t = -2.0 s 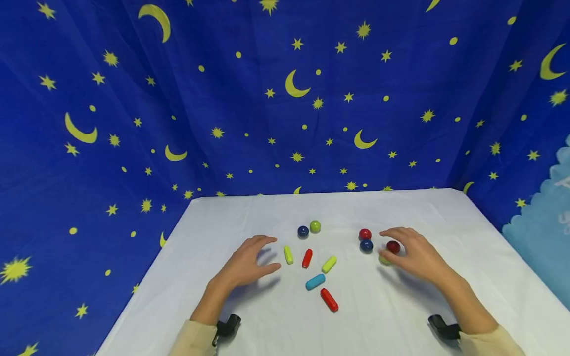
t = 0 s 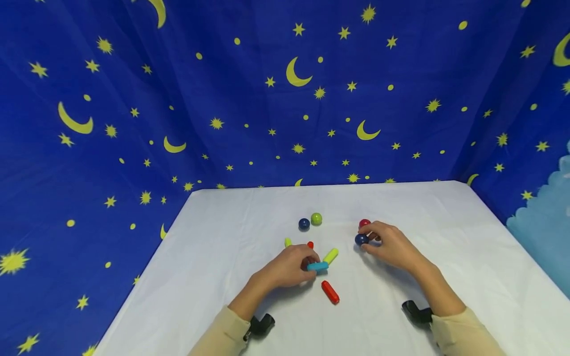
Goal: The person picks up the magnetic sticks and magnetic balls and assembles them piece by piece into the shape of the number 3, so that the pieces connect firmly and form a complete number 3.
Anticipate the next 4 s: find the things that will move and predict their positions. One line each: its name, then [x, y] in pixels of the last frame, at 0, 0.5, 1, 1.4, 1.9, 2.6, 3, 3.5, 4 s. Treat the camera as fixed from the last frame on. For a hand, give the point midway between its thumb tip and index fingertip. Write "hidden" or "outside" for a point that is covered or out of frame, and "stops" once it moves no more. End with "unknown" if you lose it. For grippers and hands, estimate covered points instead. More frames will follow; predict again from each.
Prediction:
light blue magnetic stick: [318, 266] [322, 249] [325, 248] [327, 250] [327, 249] [327, 251] [323, 249] stops
dark blue magnetic ball: [361, 239] [353, 241] [349, 245] [344, 249] [345, 249] [344, 252] stops
left hand: [314, 270] [320, 252] [322, 251] [325, 252] [325, 251] [325, 252] [321, 250] stops
right hand: [358, 242] [352, 244] [347, 248] [342, 252] [342, 252] [347, 251] [347, 251] [338, 251] [338, 257]

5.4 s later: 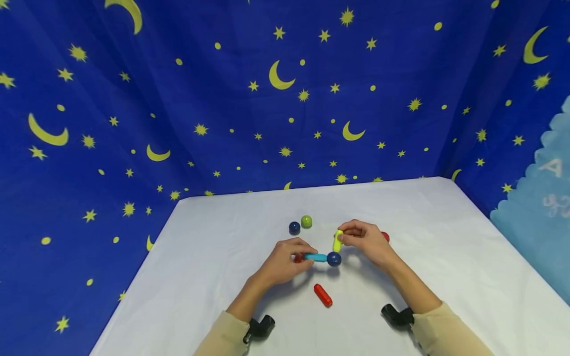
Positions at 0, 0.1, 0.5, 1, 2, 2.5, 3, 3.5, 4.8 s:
light blue magnetic stick: [316, 257] [316, 257] [317, 258] [318, 264] [316, 269] stops
dark blue magnetic ball: [334, 259] [334, 259] [335, 261] [335, 265] [333, 271] stops
yellow-green magnetic stick: [338, 241] [337, 241] [336, 242] [334, 247] [332, 252] [333, 254] stops
left hand: [313, 259] [314, 260] [314, 260] [315, 266] [313, 272] [310, 256] [297, 225] [298, 227] [297, 231]
right hand: [337, 234] [336, 235] [333, 235] [330, 241] [329, 248] [329, 249] [328, 250] [329, 250] [324, 266]

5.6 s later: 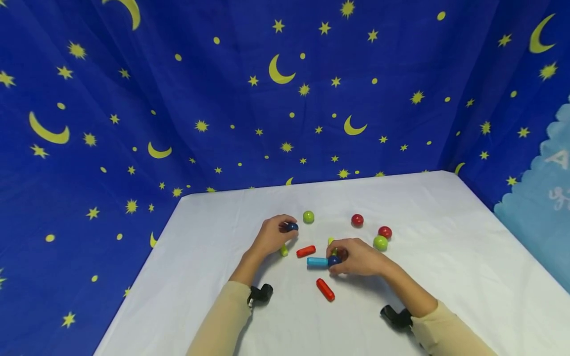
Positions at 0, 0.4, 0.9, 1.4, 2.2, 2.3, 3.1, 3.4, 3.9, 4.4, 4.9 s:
dark blue magnetic ball: [292, 227] [291, 233] [298, 253] [301, 260] stops
green magnetic ball: [308, 217] [308, 217] [308, 217] [308, 217] [308, 217] [308, 217] [308, 217] [310, 217] [321, 222] [329, 233] [330, 233]
left hand: [295, 228] [293, 233] [301, 255] [303, 263] [303, 240] [302, 233] [307, 215] [309, 218] [320, 224] [328, 233] [327, 233]

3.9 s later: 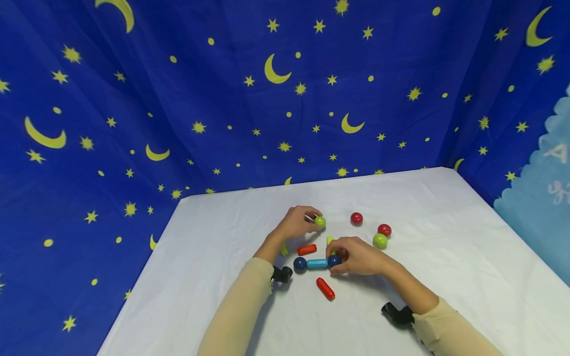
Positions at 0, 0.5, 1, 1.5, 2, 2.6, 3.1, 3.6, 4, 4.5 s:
green magnetic ball: [320, 222] [328, 232] stops
red magnetic stick: [306, 249] [306, 249] [306, 249] [306, 249] [306, 249] [309, 250] [309, 242] [310, 237] stops
left hand: [319, 223] [327, 232] [326, 232] [317, 231] [312, 246] [310, 254] [311, 245] [312, 240] stops

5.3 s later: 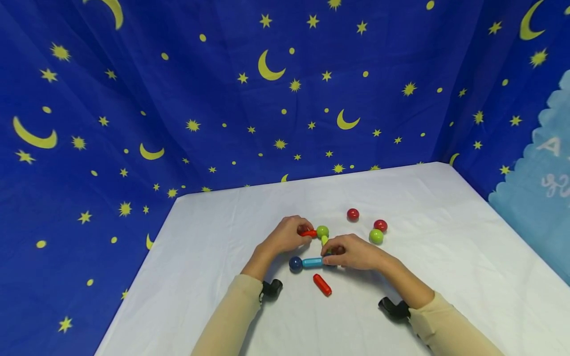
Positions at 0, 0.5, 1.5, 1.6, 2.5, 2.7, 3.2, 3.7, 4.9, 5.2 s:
red magnetic stick: [322, 285] [322, 285] [322, 285] [322, 285] [323, 270] [325, 255] [322, 222] stops
right hand: [320, 260] [320, 261] [317, 275] [316, 279] [316, 269] [318, 252] [318, 221] [318, 213] [324, 210] [332, 206]

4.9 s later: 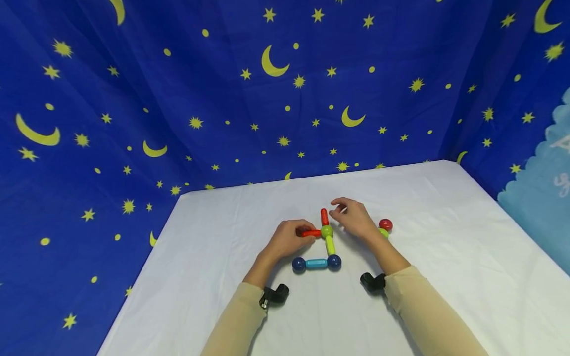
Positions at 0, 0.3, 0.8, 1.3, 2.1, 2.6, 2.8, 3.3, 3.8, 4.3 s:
red magnetic ball: hidden hidden [355, 211] [345, 208] [331, 202] [325, 202] [325, 204] [323, 207] stops
right hand: [328, 208] [336, 205] [349, 216] [340, 207] [326, 199] [322, 200] [322, 201] [320, 205] stops

